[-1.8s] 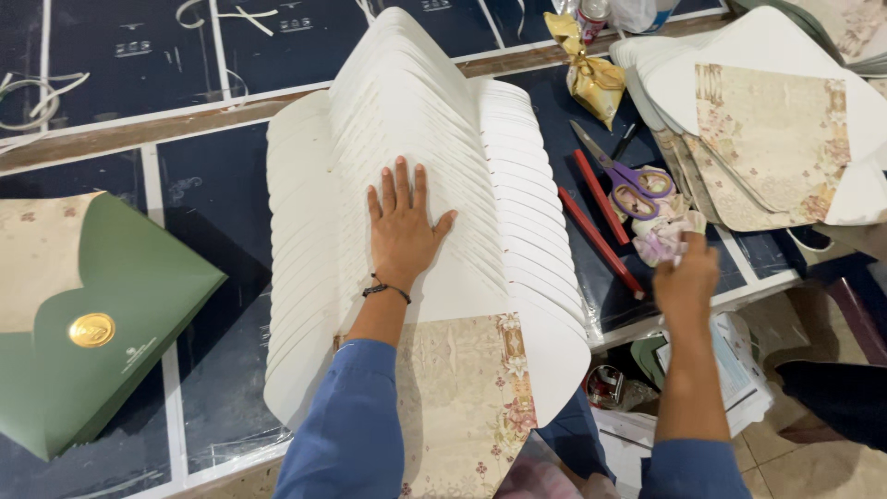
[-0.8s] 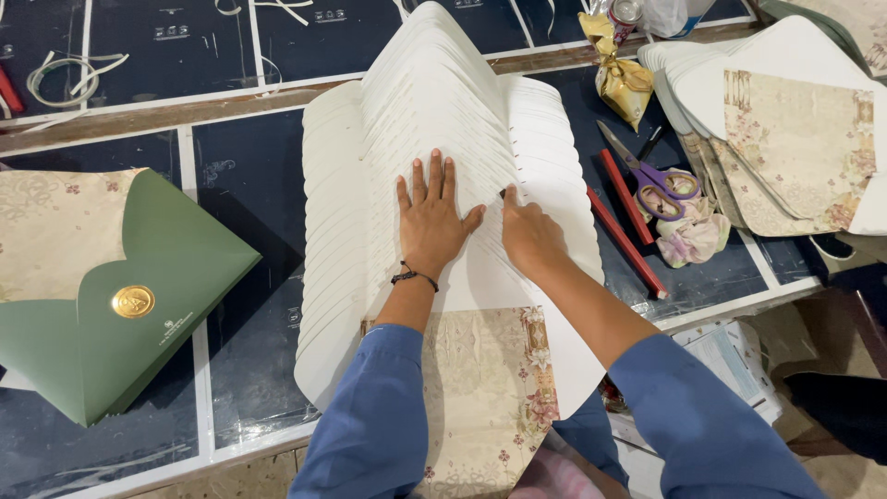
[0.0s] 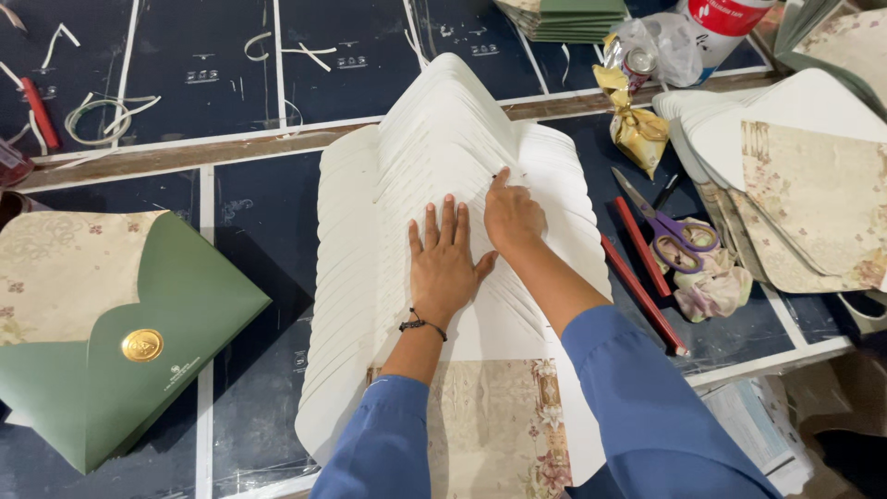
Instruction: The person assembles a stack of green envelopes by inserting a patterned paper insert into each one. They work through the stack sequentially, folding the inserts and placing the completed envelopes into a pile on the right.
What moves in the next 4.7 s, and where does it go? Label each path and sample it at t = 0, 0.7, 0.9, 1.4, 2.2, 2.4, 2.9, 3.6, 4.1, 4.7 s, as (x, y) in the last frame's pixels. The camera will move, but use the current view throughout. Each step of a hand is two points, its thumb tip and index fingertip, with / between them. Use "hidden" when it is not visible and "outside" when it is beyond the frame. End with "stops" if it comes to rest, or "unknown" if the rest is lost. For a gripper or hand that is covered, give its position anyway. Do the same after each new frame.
slim metal craft knife: (498, 179) (496, 170) (497, 157) (491, 76) (408, 214) (399, 216) (390, 172) hidden hidden hidden
bunch of white tape backing strips: hidden (521, 178) (520, 169) (503, 91) (402, 238) (398, 235) (385, 182) (510, 236) (417, 190) (582, 148)
left hand: (497, 252)/(462, 208) (495, 253)/(463, 208) (495, 250)/(461, 206) (495, 250)/(461, 203) (479, 280)/(476, 270) (482, 275)/(479, 271) (483, 279)/(485, 263) (498, 273)/(488, 234) (490, 276)/(485, 248) (493, 274)/(485, 234)
right hand: (503, 202)/(507, 174) (498, 193)/(507, 164) (498, 181)/(507, 153) (526, 112)/(507, 75) (431, 233)/(408, 209) (423, 230)/(399, 203) (405, 184)/(392, 161) (517, 245)/(497, 217) (443, 197)/(429, 168) (567, 192)/(567, 198)

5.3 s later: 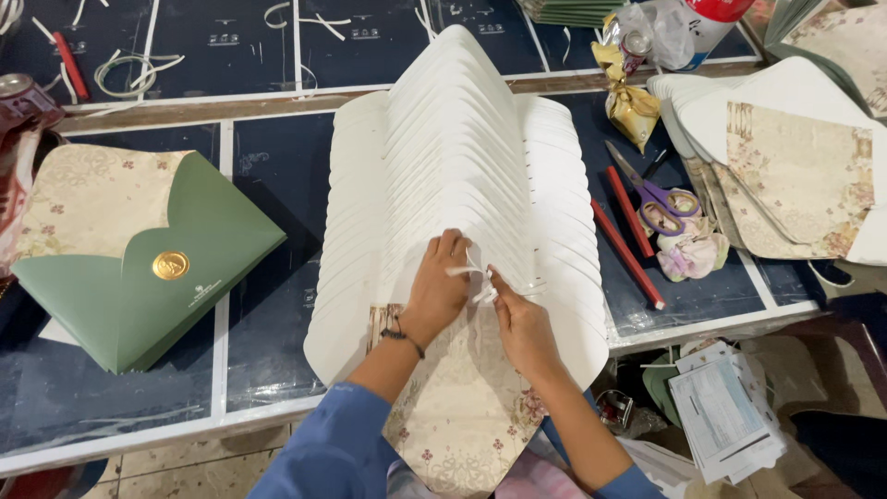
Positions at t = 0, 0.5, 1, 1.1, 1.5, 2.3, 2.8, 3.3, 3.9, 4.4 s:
slim metal craft knife: (492, 279) hidden hidden hidden hidden (516, 233) (514, 221) (512, 210) (507, 178) (507, 183)
bunch of white tape backing strips: (478, 279) (515, 265) (506, 253) (507, 257) (505, 246) (503, 244) (502, 235) (500, 221) (494, 189) (492, 191)
left hand: (472, 273)/(472, 260) (508, 315)/(470, 256) stops
right hand: (500, 300)/(490, 275) (531, 272)/(530, 253) (524, 263)/(525, 234) (516, 268)/(525, 243) (518, 262)/(523, 234) (516, 259)/(522, 229) (518, 248)/(523, 217) (515, 237)/(521, 208) (508, 196)/(515, 175) (511, 203)/(515, 181)

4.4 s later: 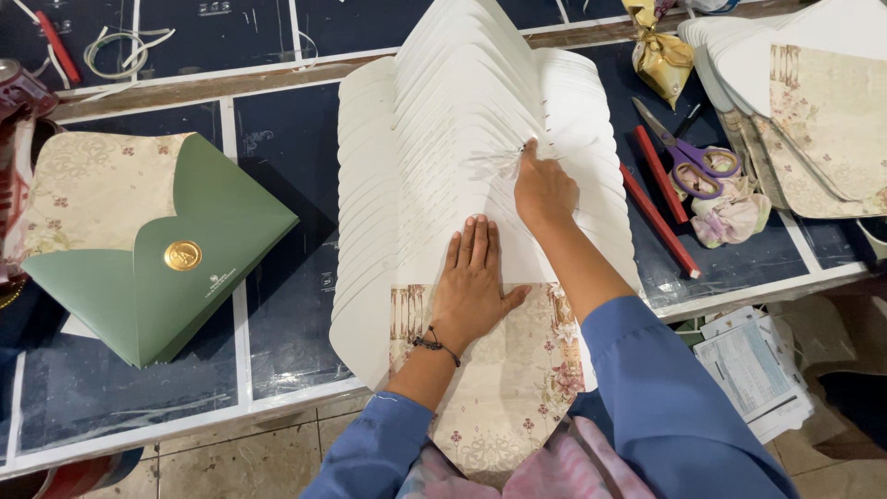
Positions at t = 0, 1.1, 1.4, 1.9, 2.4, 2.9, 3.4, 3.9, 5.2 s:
slim metal craft knife: (527, 148) (425, 205) (415, 192) hidden hidden hidden hidden hidden hidden
bunch of white tape backing strips: (510, 158) (428, 223) (423, 201) (413, 167) (559, 86) (450, 180) (474, 139) (436, 247) (420, 236)
left hand: (531, 289)/(493, 229) (524, 289)/(504, 257) (528, 287)/(502, 267) (518, 289)/(503, 247) (537, 298)/(502, 238) (530, 297)/(512, 256) (543, 306)/(508, 250) (539, 305)/(513, 285) (520, 307)/(521, 258)
right hand: (531, 171)/(535, 146) (451, 230)/(426, 204) (439, 210)/(417, 182) (431, 177)/(411, 154) (557, 121)/(548, 128) (461, 192)/(451, 168) (484, 178)/(470, 156) (457, 264)/(420, 238) (442, 252)/(412, 222)

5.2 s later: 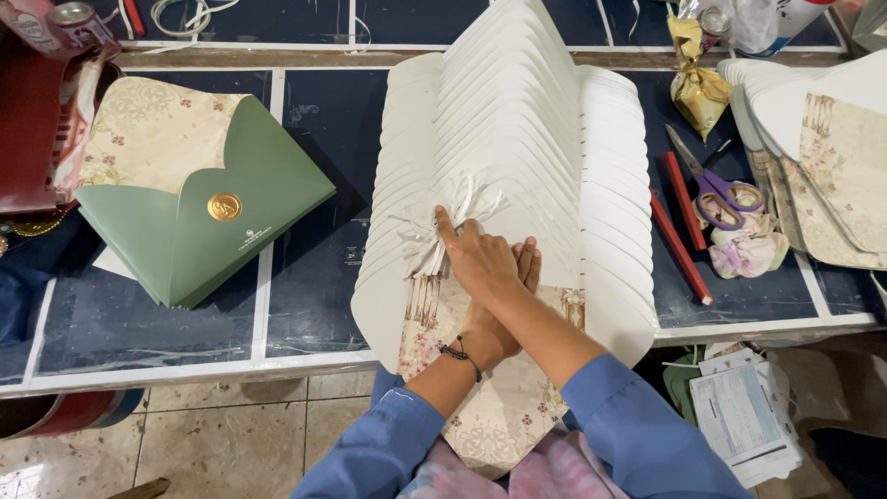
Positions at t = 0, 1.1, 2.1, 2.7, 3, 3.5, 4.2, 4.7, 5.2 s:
slim metal craft knife: hidden hidden hidden (558, 211) (637, 297) (739, 409) (757, 409) (772, 409) (716, 295)
bunch of white tape backing strips: (446, 227) (577, 254) (553, 256) (557, 220) (773, 194) (750, 413) hidden hidden hidden
left hand: (535, 307)/(542, 261) (559, 310)/(524, 250) (554, 316)/(526, 255) (554, 313)/(522, 254) (555, 308)/(524, 247) (559, 311)/(521, 245) (560, 317)/(523, 252) (559, 312)/(530, 249) (562, 312)/(531, 250)
right hand: (465, 246)/(440, 212) (591, 290)/(587, 265) (556, 290)/(565, 247) (563, 233)/(566, 205) (741, 227)/(754, 216) (761, 410)/(744, 422) (734, 317)/(712, 319) (799, 397)/(781, 390) (751, 267)/(772, 245)

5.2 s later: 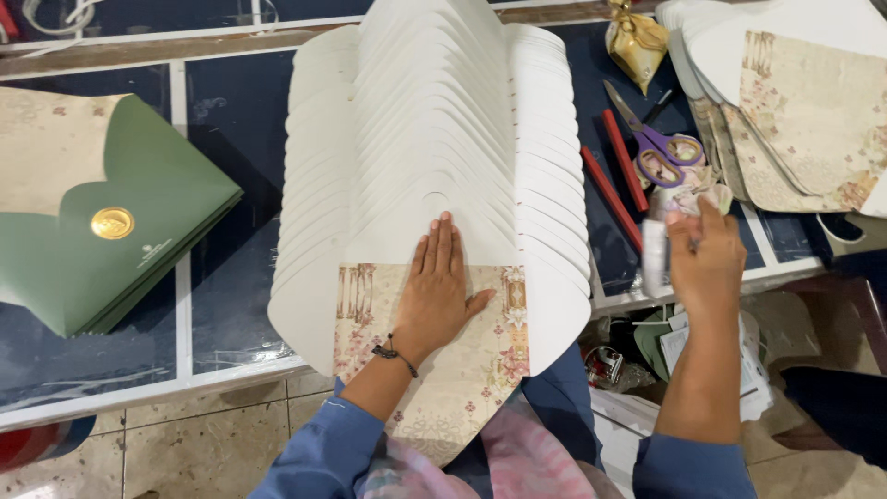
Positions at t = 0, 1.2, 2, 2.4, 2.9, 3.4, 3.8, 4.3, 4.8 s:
slim metal craft knife: (654, 252) (600, 267) stops
green envelope with floral liner: (432, 304) (432, 303) (430, 309) (431, 310) (433, 310) (429, 325) stops
left hand: (495, 289)/(456, 228) (381, 296)/(352, 245) (367, 299)/(345, 258) (360, 293)/(346, 260) (348, 314)/(339, 270) (346, 325)/(336, 297) (415, 348)/(379, 289) (414, 347)/(376, 290) (401, 338)/(376, 290)
right hand: (679, 222)/(700, 197) (509, 275)/(519, 255) (512, 278)/(517, 257) (510, 277)/(515, 262) (528, 299)/(532, 262) (509, 325)/(520, 288) (460, 344)/(478, 297) (457, 347)/(478, 297) (458, 337)/(471, 298)

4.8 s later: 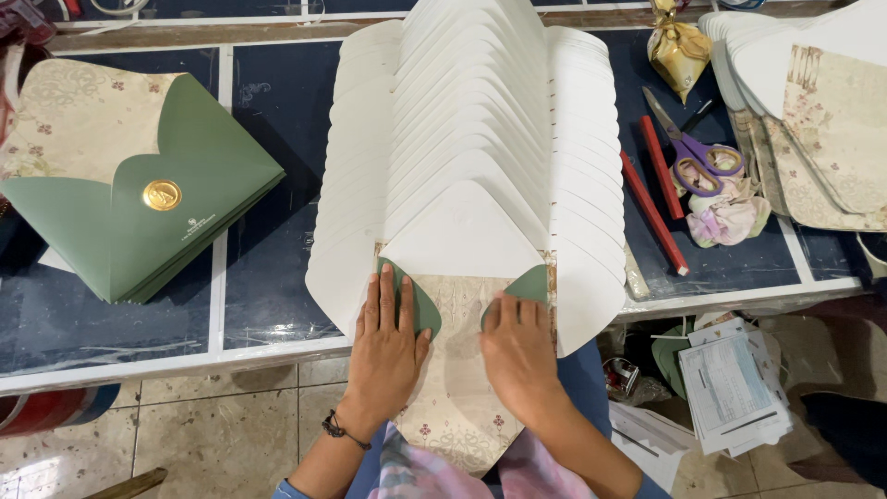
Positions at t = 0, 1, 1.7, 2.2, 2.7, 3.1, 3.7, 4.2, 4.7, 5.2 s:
green envelope with floral liner: (462, 313) (459, 311) (461, 301) (463, 302) (482, 305) (808, 144) (778, 167) stops
green envelope with floral liner: hidden hidden (467, 249) (467, 249) (467, 249) (467, 280) (468, 294) stops
left hand: (429, 328)/(407, 279) (450, 248)/(450, 225) (474, 325)/(482, 280) (430, 309)/(398, 261) (367, 308)/(370, 267) (417, 408)/(438, 370) (403, 290)/(402, 263) (395, 270)/(380, 241) (384, 276)/(383, 254) (343, 300)/(329, 273)
right hand: (484, 332)/(500, 294) (435, 365)/(429, 309) (478, 290)/(475, 259) (484, 312)/(516, 259) (523, 298)/(532, 270) (772, 191)/(793, 206) (553, 263)/(551, 242) (546, 265)/(551, 248) (547, 268)/(550, 258) (596, 304)/(632, 269)

